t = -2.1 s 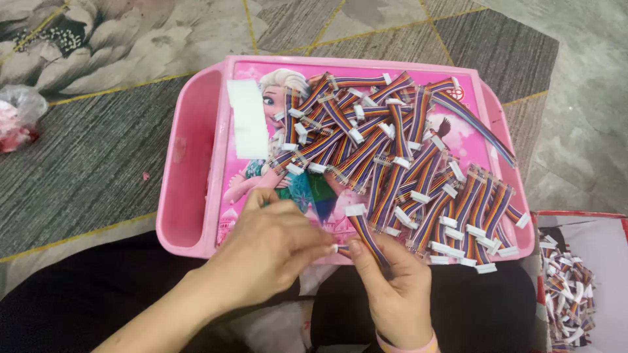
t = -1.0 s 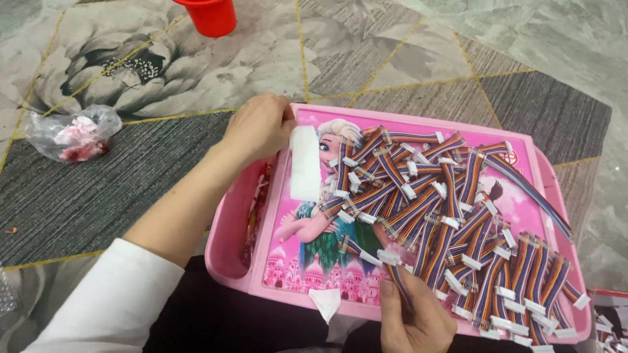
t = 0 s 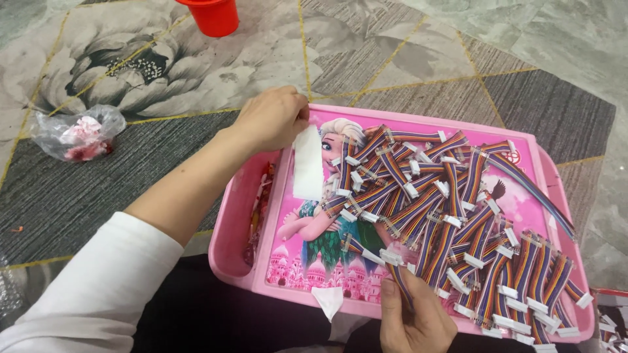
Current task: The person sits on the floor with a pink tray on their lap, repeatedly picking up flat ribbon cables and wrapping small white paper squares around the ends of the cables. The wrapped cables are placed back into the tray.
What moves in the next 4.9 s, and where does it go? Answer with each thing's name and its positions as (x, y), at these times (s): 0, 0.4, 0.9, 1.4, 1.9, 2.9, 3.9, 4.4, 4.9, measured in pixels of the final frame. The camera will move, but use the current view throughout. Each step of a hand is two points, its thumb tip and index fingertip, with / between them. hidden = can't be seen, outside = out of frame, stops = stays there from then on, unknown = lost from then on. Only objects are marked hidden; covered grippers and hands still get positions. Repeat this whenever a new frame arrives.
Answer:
rainbow ribbon cable: (402, 286) (404, 289) (404, 294) (401, 290) (399, 283) (396, 283) (410, 268) (395, 282) (361, 334)
small white paper square: hidden hidden hidden hidden hidden hidden (320, 294) (331, 291) (360, 240)
left hand: (299, 122)/(297, 120) (297, 162)/(298, 157) (291, 171)/(292, 165) (293, 170)/(293, 164) (294, 168)/(292, 164) (297, 175)/(292, 168) (318, 299)/(304, 279) (329, 307)/(336, 304) (354, 344)/(362, 251)
right hand: (390, 284)/(398, 272) (392, 285)/(399, 274) (392, 288)/(400, 282) (390, 286)/(399, 274) (387, 282)/(399, 270) (386, 281)/(395, 268) (406, 284)/(386, 275) (400, 301)/(377, 296) (371, 348)/outside

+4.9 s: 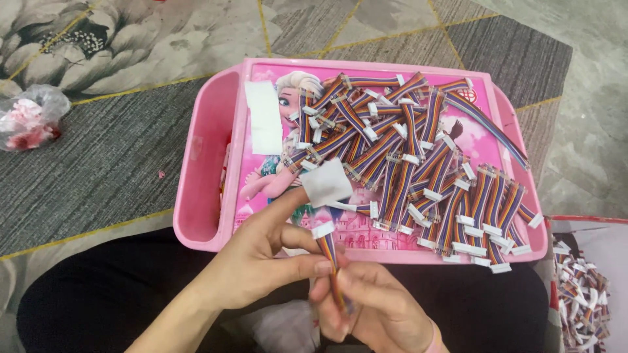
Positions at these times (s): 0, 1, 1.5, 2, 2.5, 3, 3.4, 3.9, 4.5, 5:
rainbow ribbon cable: (334, 269) (326, 250) (315, 270) (329, 288) (313, 295) (318, 298) (328, 268) (345, 188) stops
rainbow ribbon cable: hidden hidden hidden hidden hidden hidden hidden hidden (376, 203) (320, 265)
small white paper square: (326, 183) (317, 250) (323, 255) (327, 287) (313, 295) (318, 298) (329, 267) (345, 186) stops
left hand: (322, 272)/(326, 190) (333, 262)/(318, 273) (307, 292)/(329, 272) (320, 297)/(323, 295) (311, 303)/(316, 294) (319, 304)/(315, 290) (326, 275)/(330, 258) (371, 161)/(359, 154) (362, 223)/(357, 227) (318, 283)/(324, 274)
right hand: (341, 276)/(319, 299) (340, 280)/(328, 254) (339, 289)/(340, 278) (340, 296)/(332, 260) (338, 304)/(336, 292) (343, 301)/(338, 292) (347, 279)/(340, 269) (402, 244)/(400, 217) (387, 223)/(373, 212) (329, 281)/(312, 298)

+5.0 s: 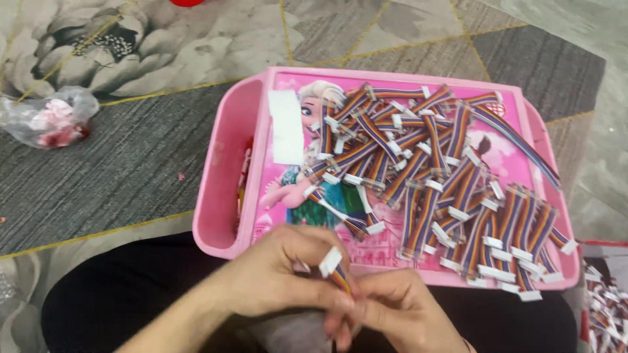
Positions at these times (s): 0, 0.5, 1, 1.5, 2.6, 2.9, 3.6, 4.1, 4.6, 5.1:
rainbow ribbon cable: (343, 287) (357, 229) (356, 228) (357, 227) (353, 228) (364, 228) (355, 304) (375, 287) (362, 306) (385, 280)
small white paper square: hidden hidden hidden hidden hidden (302, 237) (307, 313) (327, 275) (322, 274) (315, 274)
left hand: (342, 307)/(348, 298) (268, 143)/(266, 135) (275, 132)/(269, 125) (275, 141)/(268, 134) (284, 171)/(284, 162) (293, 241)/(275, 230) (305, 319)/(302, 295) (329, 323)/(330, 309) (315, 306)/(325, 302) (308, 292)/(312, 287)
right hand: (351, 303)/(333, 320) (364, 245)/(353, 236) (364, 245)/(354, 235) (365, 244)/(352, 236) (354, 243)/(357, 230) (362, 248)/(358, 232) (335, 318)/(328, 316) (354, 296)/(342, 290) (335, 310)/(335, 299) (366, 288)/(355, 274)

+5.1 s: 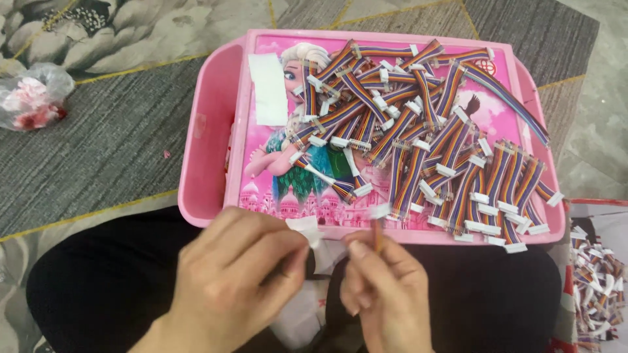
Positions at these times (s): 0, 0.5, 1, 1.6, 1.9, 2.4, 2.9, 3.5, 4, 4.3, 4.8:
rainbow ribbon cable: (379, 242) (365, 266) (361, 264) (351, 272) (353, 264) (347, 265) (349, 256) (344, 242) (339, 251) (336, 259) (370, 259)
small white paper square: (304, 231) (324, 227) (324, 231) (318, 233) (317, 254) (300, 257) (331, 255) (302, 256) (309, 264) (306, 290) (354, 252)
small white paper square: hidden hidden hidden hidden hidden (280, 235) (218, 184) (370, 184) (384, 179) (352, 181) (209, 149)
left hand: (298, 250)/(301, 243) (319, 285)/(324, 257) (315, 260)/(317, 250) (302, 254)/(310, 246) (313, 276)/(314, 252) (262, 225)/(257, 225) (200, 177)/(191, 178) (244, 239)/(277, 207) (311, 270)/(308, 250) (298, 258)/(298, 264) (210, 166)/(202, 163)
right hand: (360, 251)/(348, 238) (339, 269)/(334, 260) (336, 264)/(331, 260) (329, 276)/(322, 261) (331, 273)/(329, 268) (323, 277)/(324, 278) (341, 271)/(332, 260) (322, 269)/(384, 187) (322, 281)/(393, 193) (327, 298)/(358, 190) (381, 268)/(355, 237)

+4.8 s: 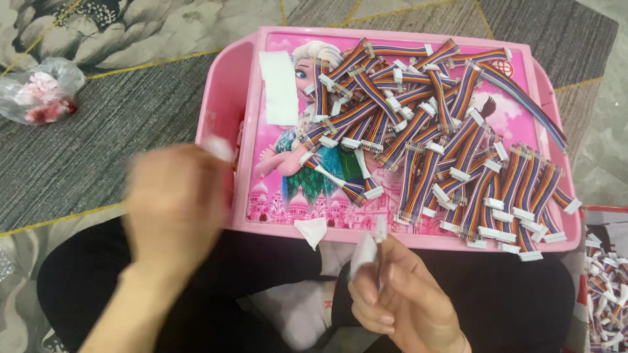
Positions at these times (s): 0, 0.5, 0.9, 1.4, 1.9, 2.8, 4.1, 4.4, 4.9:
rainbow ribbon cable: (380, 263) (392, 277) (362, 234) (347, 240) (343, 236) (337, 235) (358, 304) (359, 299) (343, 295)
small white paper square: (363, 255) (355, 280) (344, 274) (341, 259) (341, 252) (330, 240) (353, 304) (357, 300) (344, 296)
small white paper square: (218, 149) (251, 175) stops
left hand: (218, 165)/(211, 163) (329, 283)/(339, 249) (336, 290)/(340, 268) (351, 264)/(340, 267) (346, 258)/(334, 252) (347, 248)/(325, 236) (339, 316)/(327, 307) (330, 312)/(327, 306) (328, 319)/(342, 285)
right hand: (390, 272)/(364, 239) (401, 291)/(369, 278) (371, 261)/(354, 232) (357, 269)/(343, 242) (351, 271)/(333, 246) (357, 265)/(349, 253) (355, 312)/(356, 313) (362, 314)/(357, 306) (359, 304)/(358, 300)

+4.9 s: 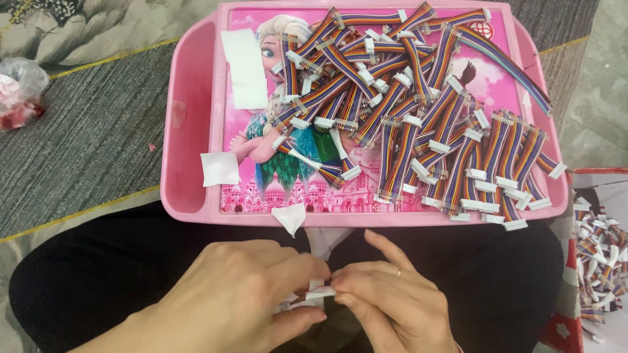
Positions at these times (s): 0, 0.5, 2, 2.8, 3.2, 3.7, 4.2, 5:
rainbow ribbon cable: (318, 292) (325, 292) (306, 180) (290, 168) stops
rainbow ribbon cable: (401, 159) (401, 159) (401, 159) (350, 228) (325, 235) (313, 274) (333, 234) (318, 238)
small white paper square: (319, 292) (325, 292) (306, 180) (291, 166) stops
small white paper square: (220, 169) (220, 169) (220, 169) (220, 169) (220, 169) (220, 169) (254, 223) (310, 254)
left hand: (306, 316)/(318, 280) (312, 299)/(319, 278) (296, 171)/(305, 186) (346, 203)/(356, 161) (331, 200)/(341, 174) (280, 276)/(287, 248) (252, 228)/(245, 213) (318, 258)/(311, 260)
right hand: (337, 299)/(335, 295) (333, 301)/(336, 292) (399, 175)/(414, 169) (353, 228)/(354, 217) (335, 252)/(330, 259) (326, 290)/(311, 302) (338, 247)/(319, 253) (331, 266)/(322, 239)

